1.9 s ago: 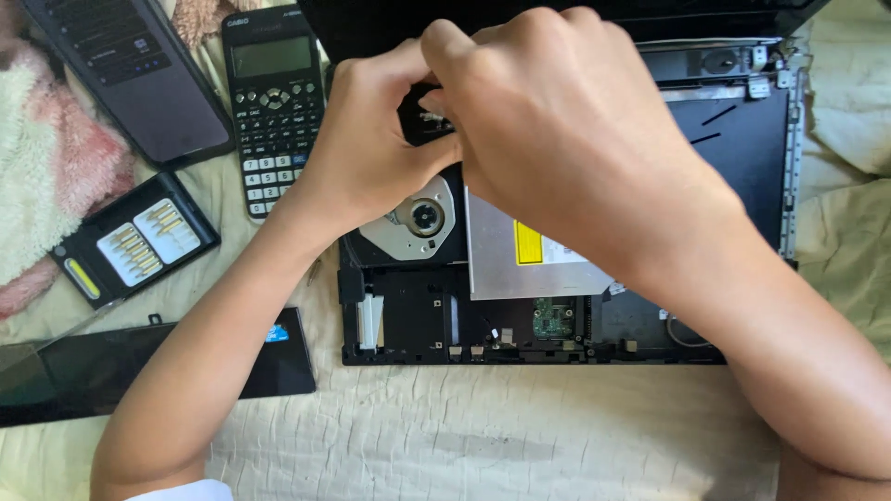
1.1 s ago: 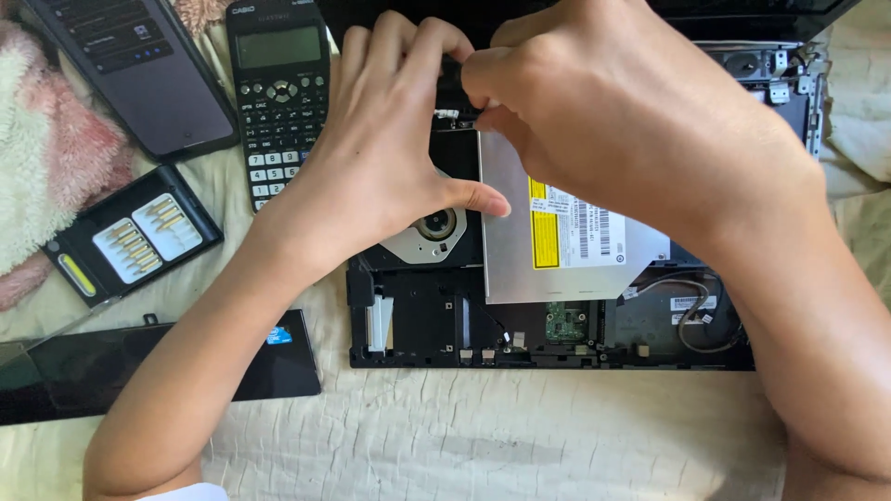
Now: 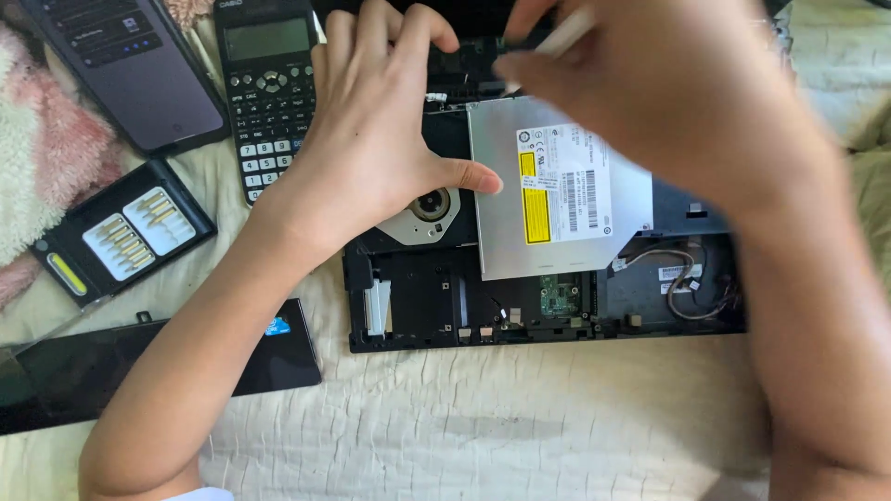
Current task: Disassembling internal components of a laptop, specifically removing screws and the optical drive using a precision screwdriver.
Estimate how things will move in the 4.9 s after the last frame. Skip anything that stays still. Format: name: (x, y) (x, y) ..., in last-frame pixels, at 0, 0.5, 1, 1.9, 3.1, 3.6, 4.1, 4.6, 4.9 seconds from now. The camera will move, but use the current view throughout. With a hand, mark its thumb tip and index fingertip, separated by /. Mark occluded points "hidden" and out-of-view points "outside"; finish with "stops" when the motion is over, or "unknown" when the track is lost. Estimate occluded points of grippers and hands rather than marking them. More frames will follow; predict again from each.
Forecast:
silver and black optical drive: (494, 195) (494, 195) (494, 195) (517, 191) (566, 148) (608, 144) (595, 145) (580, 149) (582, 153)
white precision screwdriver: (557, 42) (761, 190) (805, 140) (788, 141) (794, 144) (797, 145) (799, 133) stops
left hand: (501, 194)/(444, 52) (498, 205)/(423, 64) (451, 267)/(501, 78) (367, 164)/(288, 195) (414, 91)/(383, 93) (462, 76)/(432, 64) (454, 77)/(427, 69) (449, 93)/(421, 79) (452, 102)/(420, 84)
right hand: (513, 69)/(531, 38) (741, 170)/(772, 133) (794, 119)/(828, 95) (779, 113)/(798, 99) (785, 118)/(804, 105) (779, 122)/(799, 107) (777, 114)/(795, 96) (822, 84)/(756, 82) (745, 167)/(733, 114)

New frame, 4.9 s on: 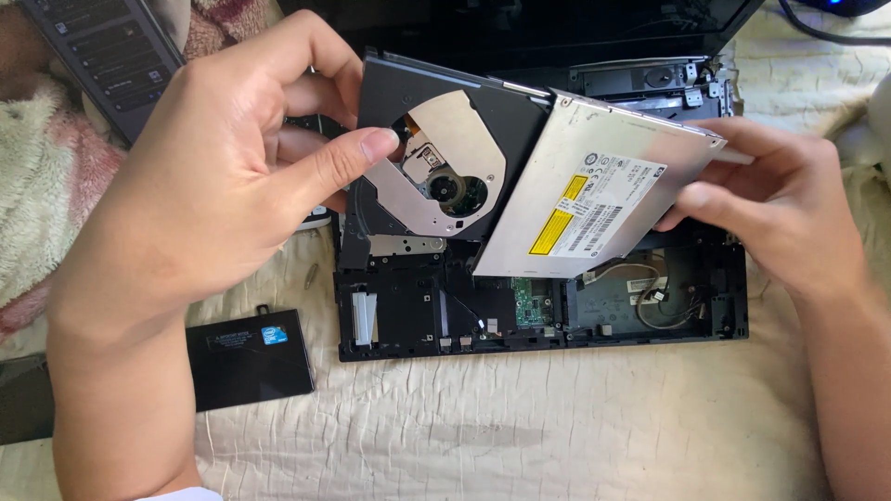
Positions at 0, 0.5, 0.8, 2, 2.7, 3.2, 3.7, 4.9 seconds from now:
silver and black optical drive: (523, 177) (551, 167) (613, 151) (672, 156) (629, 132) (610, 157) (606, 168) (595, 172)
white precision screwdriver: (727, 156) (777, 154) hidden hidden (869, 142) (809, 141) (814, 106) (753, 120)
left hand: (392, 139)/(364, 126) (400, 173)/(363, 144) (423, 170)/(375, 137) (374, 150)/(300, 75) (440, 125)/(476, 111) (470, 142)/(493, 143) (488, 168)/(500, 175) (479, 182)/(454, 188)
right hand: (680, 187)/(670, 140) (683, 200)/(704, 150) (751, 183)/(813, 119) unknown

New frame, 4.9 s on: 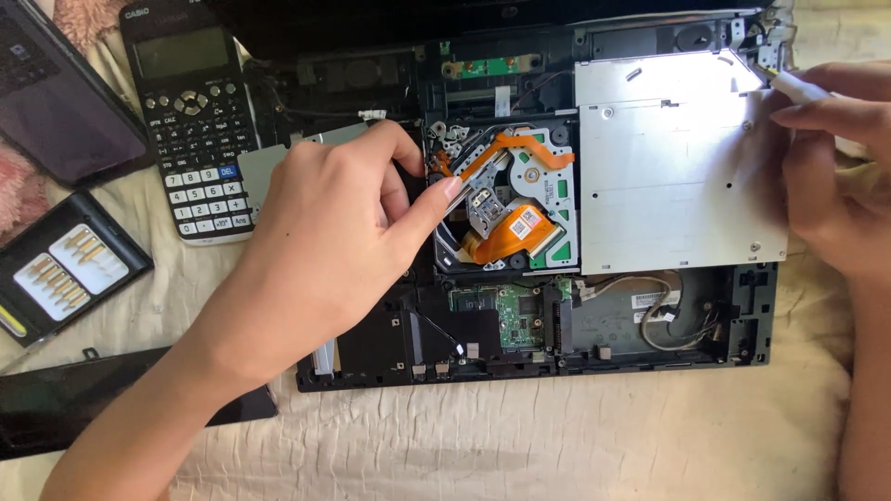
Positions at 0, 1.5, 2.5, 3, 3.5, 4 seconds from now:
white precision screwdriver: (807, 93) (873, 52) (655, 233) (648, 241) (639, 262) (577, 219)
left hand: (450, 185)/(420, 191) (439, 180)/(432, 182) (470, 190)/(412, 170) (491, 217)/(436, 185) (496, 228)/(437, 190) (499, 228)/(437, 193)
right hand: (813, 121)/(786, 117) (878, 96)/(843, 90) (649, 227)/(648, 223) (643, 237)/(646, 227) (612, 256)/(620, 242) (568, 222)/(567, 214)

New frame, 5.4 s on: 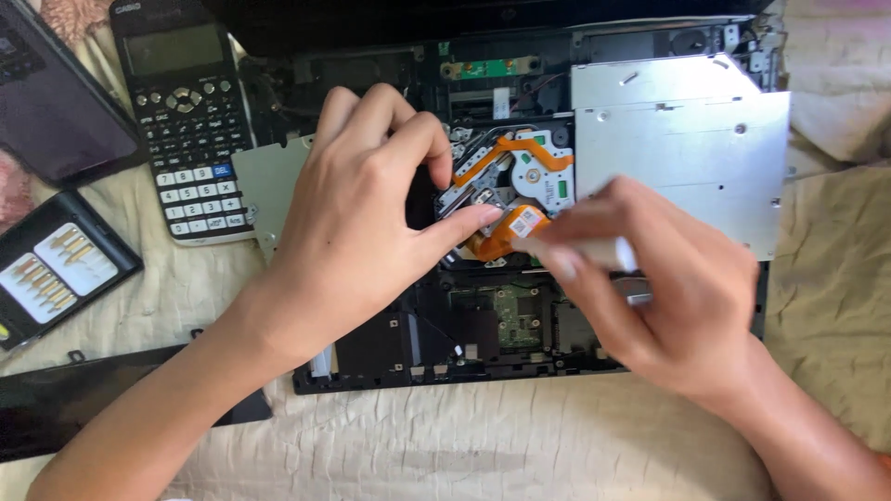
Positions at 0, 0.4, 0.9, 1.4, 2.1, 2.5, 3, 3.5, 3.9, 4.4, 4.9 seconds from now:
silver and black optical drive: (601, 167) (594, 171) (591, 163) (592, 165) (594, 158) (592, 156) (595, 133) (595, 155) stops
white precision screwdriver: (578, 250) (545, 317) (537, 312) (588, 316) hidden hidden (608, 196) hidden hidden hidden (645, 229)
left hand: (493, 215)/(431, 183) (488, 211)/(421, 183) (481, 199)/(451, 195) (477, 211)/(444, 185) (475, 219)/(449, 189) (477, 221)/(457, 186) (482, 210)/(466, 170) (484, 215)/(470, 128) (486, 207)/(476, 129) (491, 182)/(473, 118) (464, 171)/(513, 139)
right hand: (560, 247)/(551, 238) (521, 328)/(535, 304) (522, 322)/(533, 310) (567, 299)/(581, 297) (489, 255)/(514, 208) (496, 261)/(512, 217) (545, 219)/(548, 165) (583, 224)/(538, 170) (582, 226)/(531, 172) (594, 218)/(542, 177) (595, 223)/(570, 165)

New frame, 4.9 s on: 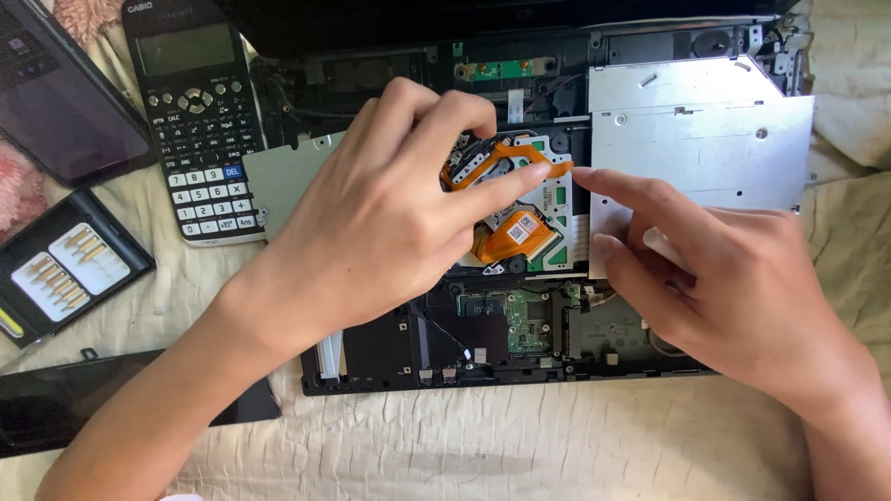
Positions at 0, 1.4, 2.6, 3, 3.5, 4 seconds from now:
white precision screwdriver: (661, 245) (677, 260) (678, 262) (676, 265) (693, 269) (738, 444)
left hand: (478, 184)/(529, 154) (202, 223)/(169, 236) (251, 210)/(243, 234) (262, 196)/(250, 220) (445, 239)/(447, 274) (601, 471)/(551, 497)
right hand: (609, 237)/(586, 178) (632, 223)/(634, 184) (632, 227)/(631, 194) (632, 229)/(631, 197) (637, 241)/(626, 222) (631, 438)/(592, 422)

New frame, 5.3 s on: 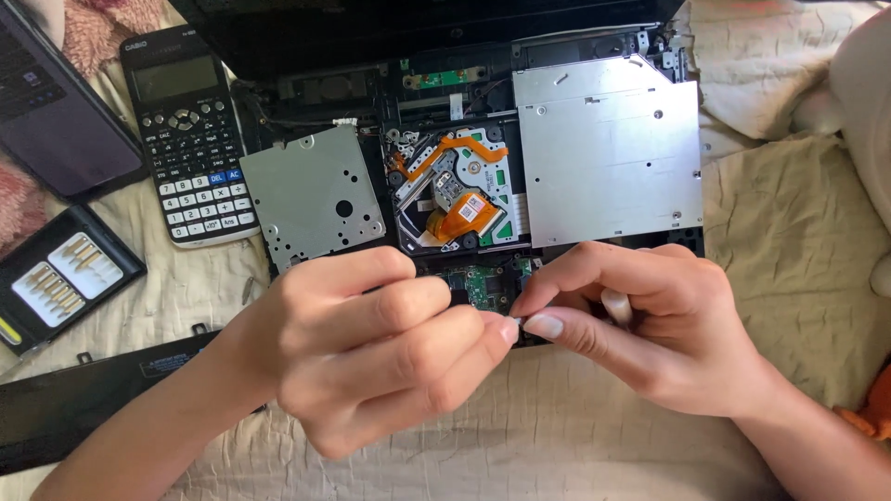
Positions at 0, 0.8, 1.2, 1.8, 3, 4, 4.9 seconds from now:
white precision screwdriver: (617, 308) (613, 218) (606, 224) (603, 230) (575, 235) (580, 240) (499, 205)
tiny metal screw: (517, 320) (382, 196) (387, 196) (394, 200) hidden hidden hidden
left hand: (501, 325)/(492, 332) (359, 191)/(361, 211) (369, 194)/(369, 212) (380, 196)/(379, 212) (357, 199)/(359, 195) (366, 210)/(352, 215) (346, 213)/(344, 217)
right hand: (534, 318)/(528, 316) (553, 210)/(537, 214) (549, 216)/(530, 217) (543, 219)/(524, 221) (572, 247)/(514, 171) (565, 232)/(520, 167) (464, 241)/(455, 218)

